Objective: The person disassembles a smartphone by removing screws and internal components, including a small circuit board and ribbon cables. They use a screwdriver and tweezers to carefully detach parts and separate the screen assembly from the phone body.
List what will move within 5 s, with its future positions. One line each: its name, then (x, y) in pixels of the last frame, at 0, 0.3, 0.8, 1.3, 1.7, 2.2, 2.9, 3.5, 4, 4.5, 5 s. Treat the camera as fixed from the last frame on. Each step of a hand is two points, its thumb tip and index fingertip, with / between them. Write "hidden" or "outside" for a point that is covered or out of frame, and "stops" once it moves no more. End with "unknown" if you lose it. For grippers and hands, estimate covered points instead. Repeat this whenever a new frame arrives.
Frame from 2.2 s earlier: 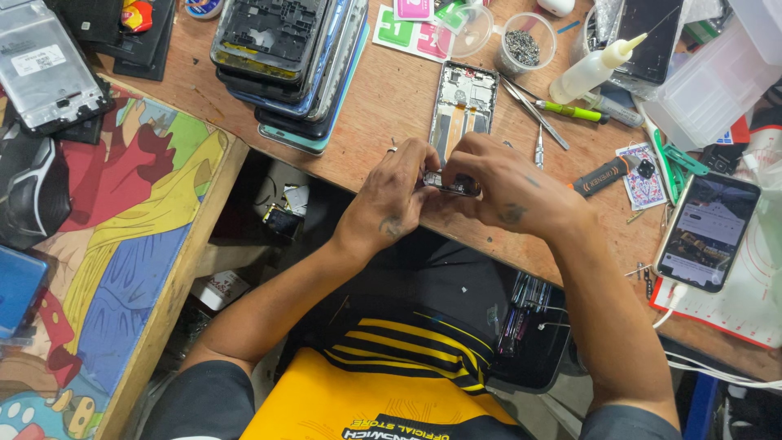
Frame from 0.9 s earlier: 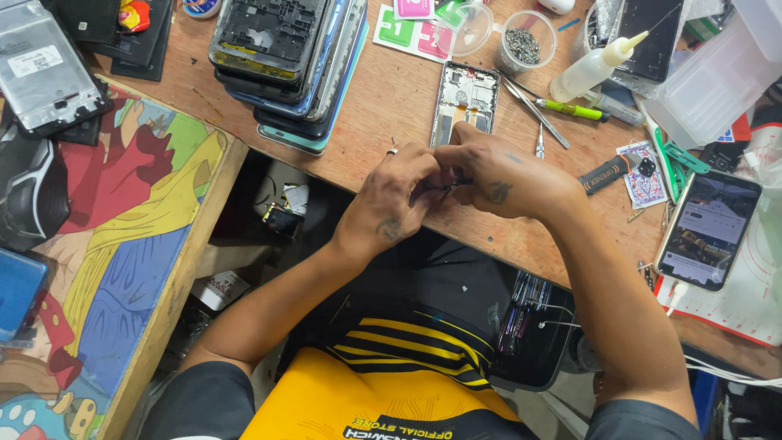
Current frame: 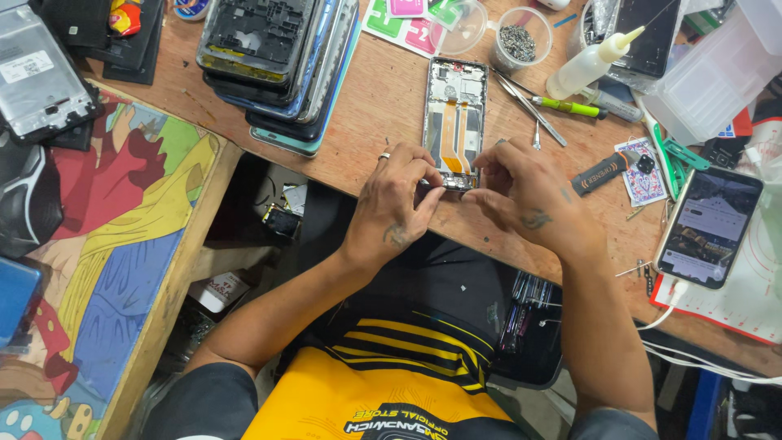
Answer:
silver screwdriver with red cap: (536, 138) (536, 138) (536, 138) (536, 138) (536, 138) (536, 138) (536, 138) (536, 138) (536, 138) (531, 171) (553, 197)
left hand: (439, 192)/(434, 187) (442, 188)/(433, 186) (439, 182)/(432, 173) (439, 180)/(431, 174) (439, 182)/(440, 170) (439, 179)/(440, 172) (436, 181)/(433, 175) (436, 180)/(439, 171) (436, 181)/(439, 171) (440, 182)/(438, 176) (446, 190)/(438, 187)
right hand: (466, 201)/(482, 170) (468, 191)/(474, 174) (466, 183)/(471, 171) (467, 183)/(472, 170) (467, 184)/(472, 173) (468, 187)/(471, 174) (457, 190)/(454, 169) (460, 195)/(451, 171) (460, 190)/(452, 170) (534, 136)/(539, 128) (541, 126)/(553, 119)

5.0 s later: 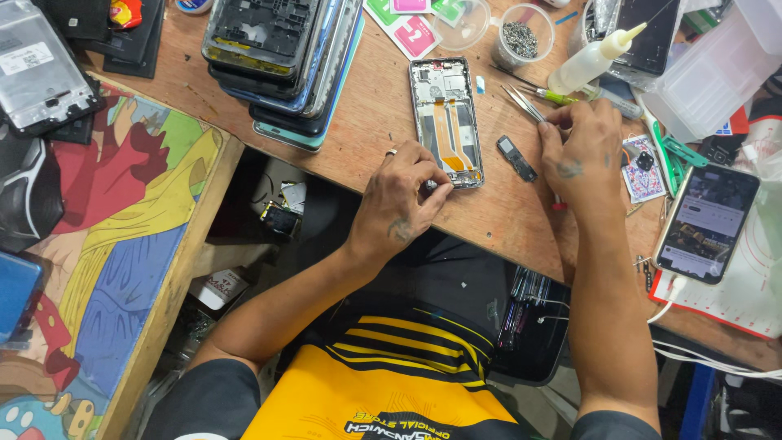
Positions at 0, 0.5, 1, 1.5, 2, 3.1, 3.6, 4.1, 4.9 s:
small black circuit board: (466, 178) (467, 178) (466, 178) (465, 179) (465, 177) (463, 177) (462, 177) (460, 163) (458, 150)
metal tweezers: (530, 108) (543, 109) (583, 164) (505, 207) (504, 204) (492, 203) (493, 204) (498, 202) (527, 140)
silver screwdriver with red cap: (556, 196) (563, 181) (576, 155) stops
left hand: (449, 188)/(441, 185) (451, 187)/(441, 183) (449, 181)/(444, 177) (450, 178)/(443, 173) (449, 178)/(443, 175) (447, 173)/(440, 171) (446, 171)/(438, 168) (447, 161)/(435, 164) (447, 141)/(443, 156)
right hand: (542, 126)/(554, 119) (560, 131)/(564, 123) (570, 172)/(582, 162) (502, 213)/(517, 215) (500, 209)/(511, 212) (490, 216)/(500, 220) (490, 218)/(501, 223) (499, 214)/(509, 218) (512, 163)/(517, 154)

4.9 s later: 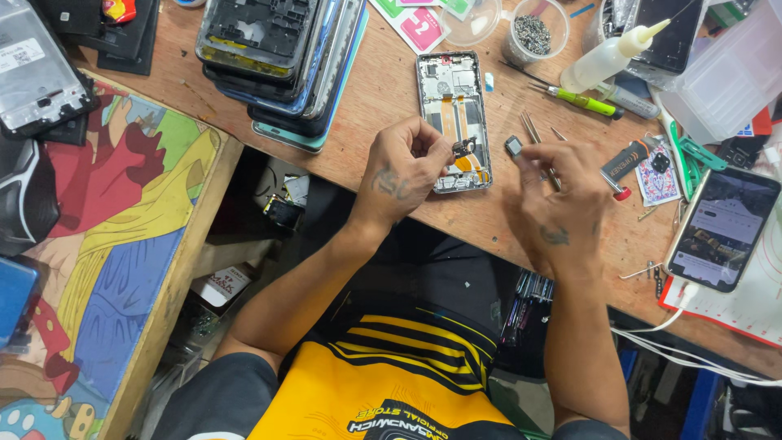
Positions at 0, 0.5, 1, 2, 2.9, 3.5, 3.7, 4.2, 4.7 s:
opened phone frame with orange ribbon cables: (453, 121) (453, 121) (453, 121) (453, 121) (453, 121) (453, 121) (453, 121) (453, 121) (481, 128)
small black circuit board: (463, 148) (466, 153) (477, 151) (478, 163) (469, 180) (397, 153) stops
green and pink wipe packet: (409, 20) (409, 20) (409, 20) (409, 20) (409, 20) (409, 20) (409, 20) (409, 20) (426, 30)
left hand: (452, 138)/(447, 154) (454, 142)/(447, 154) (473, 145)/(464, 134) (475, 164)/(476, 159) (456, 189)/(457, 172) (391, 159)/(386, 151) (387, 157)/(386, 149) (425, 196)/(422, 162) (451, 172)/(423, 130)
right hand: (520, 162)/(526, 152) (481, 165)/(486, 147) (481, 162)/(489, 157) (505, 151)/(511, 141) (491, 187)/(491, 175) (473, 196)/(490, 170) (468, 198)/(487, 172) (471, 203)/(492, 186) (491, 206)/(514, 180)

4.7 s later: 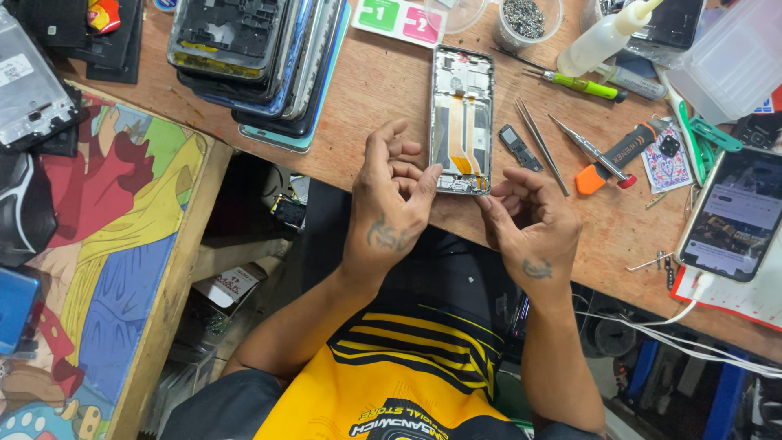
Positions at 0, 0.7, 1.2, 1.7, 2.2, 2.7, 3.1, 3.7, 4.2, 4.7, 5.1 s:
opened phone frame with orange ribbon cables: (462, 121) (497, 109) (483, 123) (492, 134) (485, 132) (485, 138) (484, 142) (489, 135) (482, 130) (490, 138) (489, 131)
green and pink wipe packet: (398, 20) (427, 26) (436, 24) (452, 38) (442, 33) (443, 36) (450, 48) (443, 66) (437, 63) stops
translucent plastic film: hidden hidden hidden (491, 157) (483, 155) (482, 161) (480, 166) (486, 159) (474, 155) (476, 172) (497, 150)
left hand: (437, 168)/(407, 124) (461, 174)/(454, 120) (440, 112)/(494, 115) (467, 123)/(493, 105) (445, 114)/(505, 122) (448, 117)/(491, 123) (443, 117)/(482, 112) (455, 117)/(506, 137) (451, 107)/(502, 141) stops
right hand: (484, 200)/(507, 172) (508, 194)/(531, 166) (496, 207)/(513, 175) (521, 133)/(534, 131) (536, 131)/(543, 122) (505, 138)/(518, 140) (499, 151)/(515, 154) (505, 140)/(511, 133) (486, 162)/(490, 159) (477, 193)/(484, 188) (471, 172)/(519, 145)

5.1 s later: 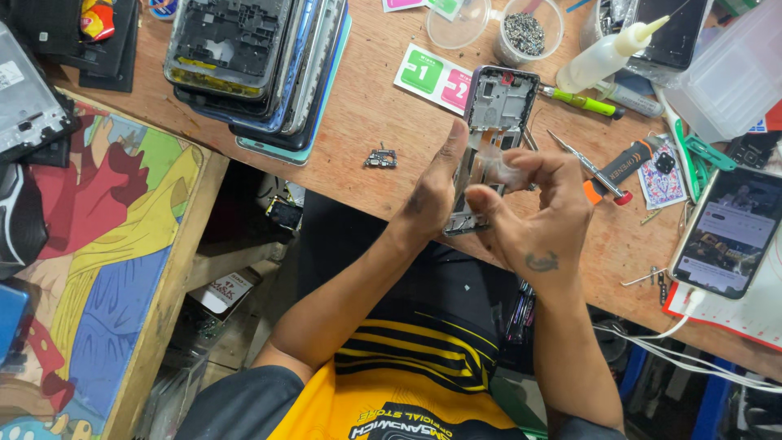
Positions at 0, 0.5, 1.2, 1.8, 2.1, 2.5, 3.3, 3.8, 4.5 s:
opened phone frame with orange ribbon cables: (491, 149) (507, 155) (500, 163) (492, 153) (491, 163) (493, 169) (495, 172) (506, 164) (504, 164)
translucent plastic film: (499, 167) (484, 180) (486, 193) (486, 194) (487, 209) (494, 235) (553, 243) (573, 216) (557, 207)
left hand: (454, 124)/(508, 151) (472, 138)/(495, 156) (467, 134)/(499, 174) (488, 149)/(506, 160) (480, 149)/(505, 161) (483, 154)/(506, 170) (480, 148)/(502, 170) (487, 174)/(506, 147) (511, 168)/(514, 161)
right hand: (472, 189)/(521, 164) (492, 175)/(494, 167) (495, 215)/(507, 211) (472, 206)/(494, 183) (475, 212)/(481, 203) (487, 244)/(491, 231) (556, 241)/(552, 233) (584, 223)/(574, 218) (563, 204)/(553, 194)

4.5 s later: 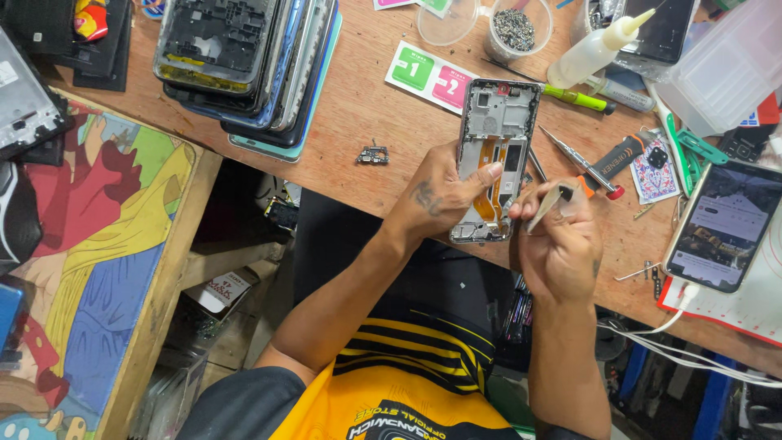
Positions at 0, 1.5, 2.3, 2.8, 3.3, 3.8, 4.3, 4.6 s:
opened phone frame with orange ribbon cables: (495, 161) (469, 168) (479, 161) (489, 169) (496, 168) stops
translucent plastic film: (547, 204) outside hidden hidden hidden hidden hidden hidden
left hand: (501, 165)/(505, 158) (475, 182)/(487, 163) (456, 141)/(500, 146) (457, 135)/(498, 146) (468, 140)/(502, 154) (469, 137)/(509, 149) (495, 155)/(509, 149) (498, 178)/(504, 159)
right hand: (553, 201)/(544, 191) outside (523, 374)/(527, 362) (519, 160)/(531, 140) (517, 151)/(523, 140) (516, 152)/(522, 140) (524, 169)/(533, 162) (536, 181)/(544, 179)

